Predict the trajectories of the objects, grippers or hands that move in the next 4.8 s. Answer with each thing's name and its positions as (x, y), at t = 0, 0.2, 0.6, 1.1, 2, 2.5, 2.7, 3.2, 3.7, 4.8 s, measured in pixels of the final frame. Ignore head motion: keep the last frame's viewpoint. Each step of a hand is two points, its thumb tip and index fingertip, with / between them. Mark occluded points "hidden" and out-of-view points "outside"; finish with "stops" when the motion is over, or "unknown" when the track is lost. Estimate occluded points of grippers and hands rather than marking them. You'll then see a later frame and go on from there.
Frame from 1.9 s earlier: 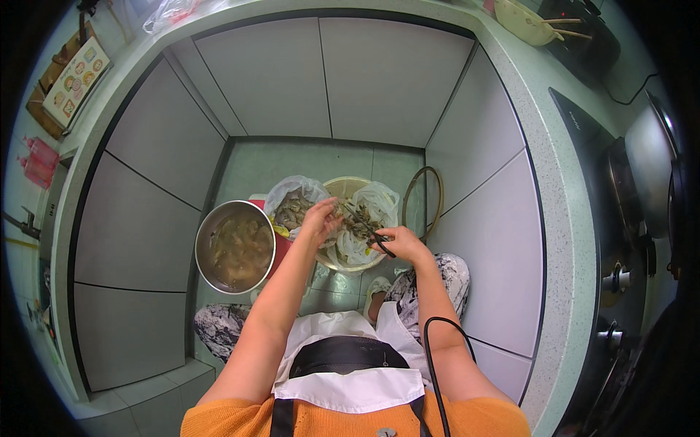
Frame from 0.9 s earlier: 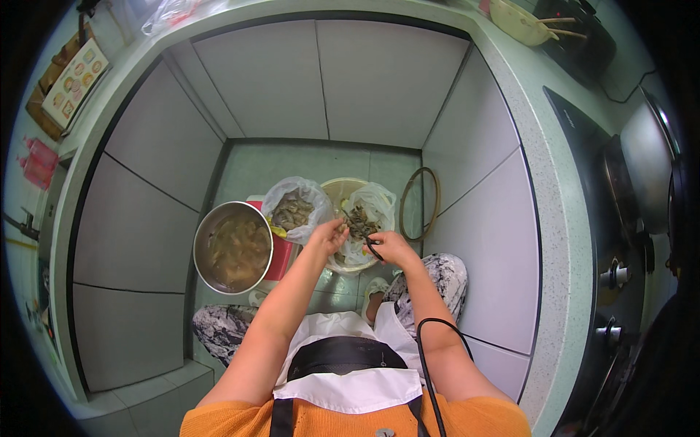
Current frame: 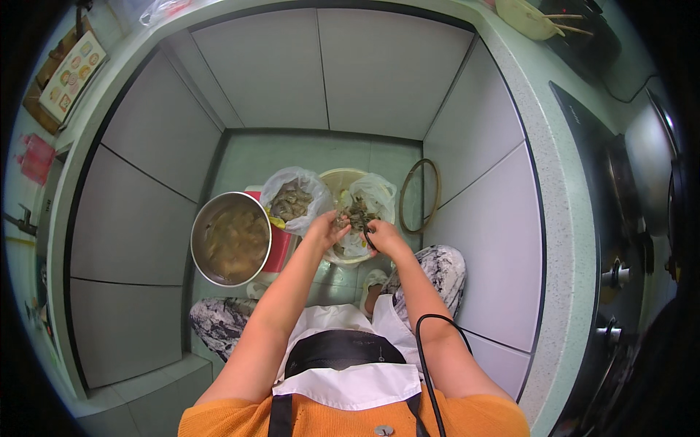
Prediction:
black scissors: (366, 232) (366, 218) (372, 210) (365, 200) (354, 209) (360, 208) (360, 209) (357, 210) (361, 217) (351, 202)
raw grey shrimp: (341, 222) (332, 219) (325, 211) (331, 214) (272, 223) (247, 227) (241, 220) (230, 220) (263, 211) (341, 211)
left hand: (334, 212)/(340, 212) (320, 206)/(333, 203) (313, 204)/(324, 197) (320, 201)/(326, 198) (260, 247)/(263, 241) (236, 217)/(241, 213) (231, 214)/(234, 208) (237, 221)/(234, 214) (251, 205)/(262, 196) (347, 209)/(348, 209)
right hand: (360, 234)/(367, 233) (360, 226)/(364, 222) (367, 223)/(369, 211) (359, 217)/(366, 198) (355, 227)/(361, 208) (359, 225)/(365, 207) (358, 226)/(365, 208) (358, 226)/(363, 208) (361, 233)/(363, 217) (351, 218)/(357, 198)

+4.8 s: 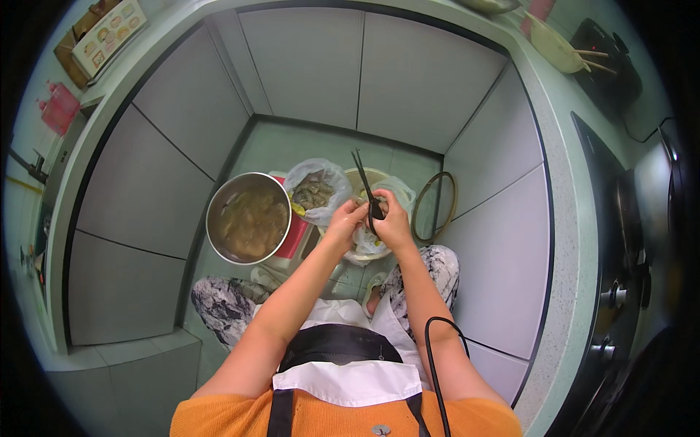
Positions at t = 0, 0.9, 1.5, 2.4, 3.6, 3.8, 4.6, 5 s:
black scissors: (371, 198) (373, 214) (370, 217) stops
raw grey shrimp: (360, 205) (342, 187) (344, 185) stops
left hand: (366, 205)/(367, 205) (332, 179)/(337, 176) (332, 178)/(337, 176) (332, 174)/(346, 173) (338, 171)/(354, 168) (338, 169)/(356, 168) (333, 171)/(344, 174) (336, 171)/(348, 175)
right hand: (368, 213)/(377, 194) (385, 219)/(371, 229) (381, 222)/(368, 232) (369, 225)/(362, 230) (370, 228)/(364, 232) (367, 229)/(364, 232) (363, 234)/(358, 235) (368, 233)/(365, 234)

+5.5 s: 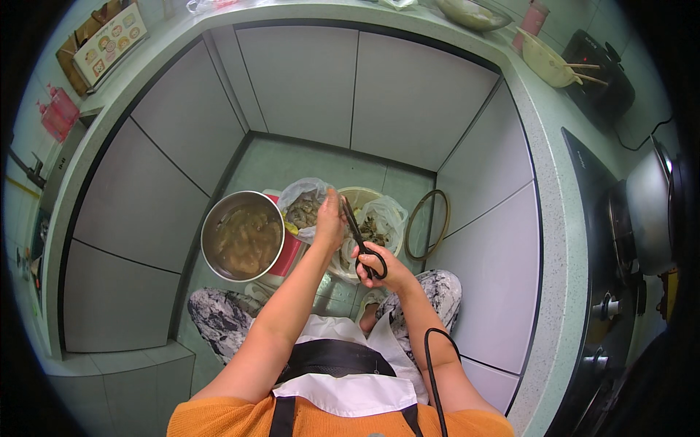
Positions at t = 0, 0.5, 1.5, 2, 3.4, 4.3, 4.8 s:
left hand: (329, 190)/(342, 199) (333, 190)/(347, 200) (333, 191)/(345, 203) (337, 191)/(348, 199) (333, 196)/(344, 202) (340, 200)/(349, 209) (338, 195)/(347, 200)

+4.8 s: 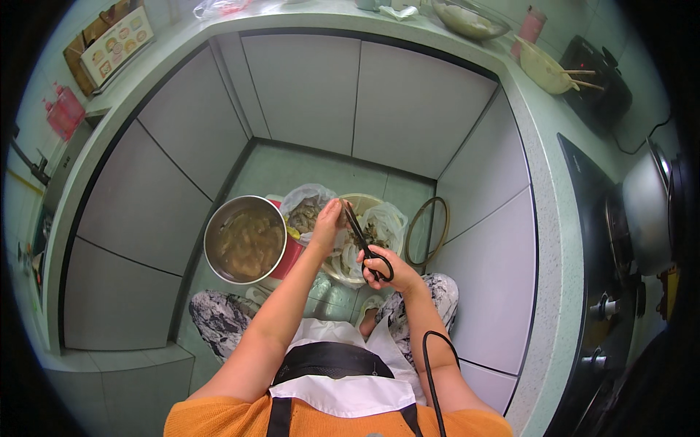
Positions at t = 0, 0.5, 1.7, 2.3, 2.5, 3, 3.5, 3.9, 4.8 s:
black scissors: (363, 245) (358, 244) (353, 245) (357, 242) (361, 240) (342, 242) (275, 250) (264, 245) (261, 255)
raw grey shrimp: (341, 214) (341, 215) (337, 218) (345, 227) (350, 229) (282, 247) (255, 268) (263, 259) (343, 220)
left hand: (338, 200)/(348, 205) (335, 198)/(344, 207) (329, 201)/(341, 210) (340, 209)/(346, 220) (344, 211)/(353, 220) (280, 239)/(284, 234) (249, 265)/(252, 255) (255, 254)/(258, 246) (334, 207)/(347, 197)
right hand: (367, 262)/(362, 261) (358, 260)/(356, 260) (356, 264)/(352, 262) (357, 258)/(355, 257) (359, 251)/(359, 252) (347, 256)/(352, 242) (289, 258)/(290, 245) (286, 238)/(288, 233) (351, 231)/(353, 220)

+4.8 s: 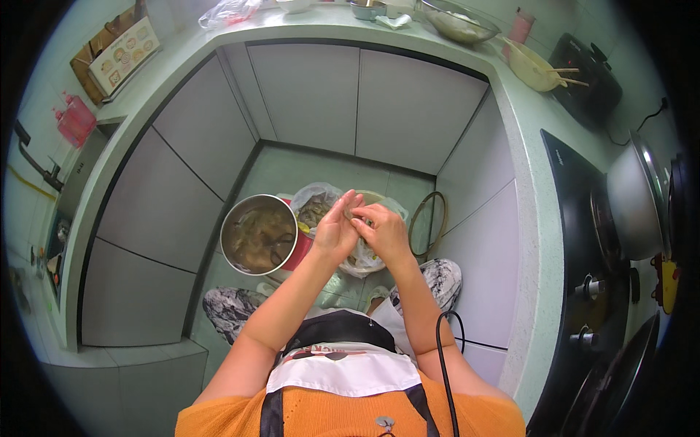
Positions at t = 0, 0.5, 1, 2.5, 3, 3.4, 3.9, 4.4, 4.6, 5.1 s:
left hand: (342, 201)/(354, 192) (357, 213)/(361, 200) (355, 217)/(359, 203) (354, 221)/(360, 213) (350, 221)/(355, 213) (351, 219)/(356, 213) (340, 212)/(344, 207) (345, 215)/(350, 211) (346, 218)/(353, 213) (351, 220)/(355, 214)
right hand: (358, 221)/(359, 212) (364, 220)/(365, 213) (362, 221)/(363, 213) (363, 224)/(364, 218) (360, 224)/(361, 218) (362, 227)/(362, 219) (370, 220)/(366, 217) (371, 216)/(364, 212) (368, 215)/(366, 206) (355, 221)/(360, 199)

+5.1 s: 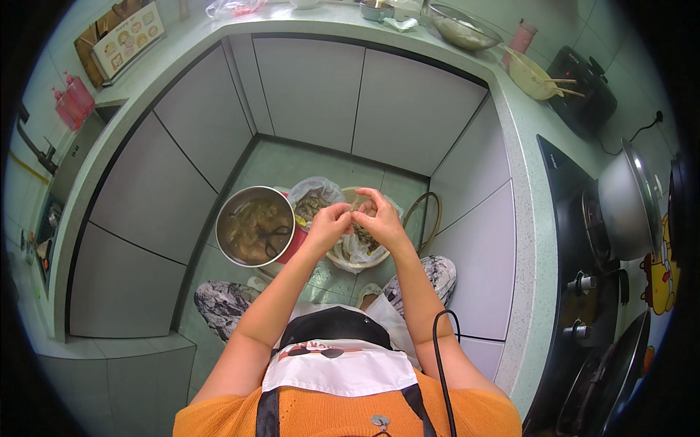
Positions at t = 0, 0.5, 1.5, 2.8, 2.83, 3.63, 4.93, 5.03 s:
right hand: (355, 215)/(360, 194) (358, 214)/(363, 199) (363, 215)/(364, 211) (373, 212)/(371, 208) (372, 212)/(370, 208) (368, 213)/(369, 209) (384, 207)/(381, 207) (383, 207)/(380, 206)

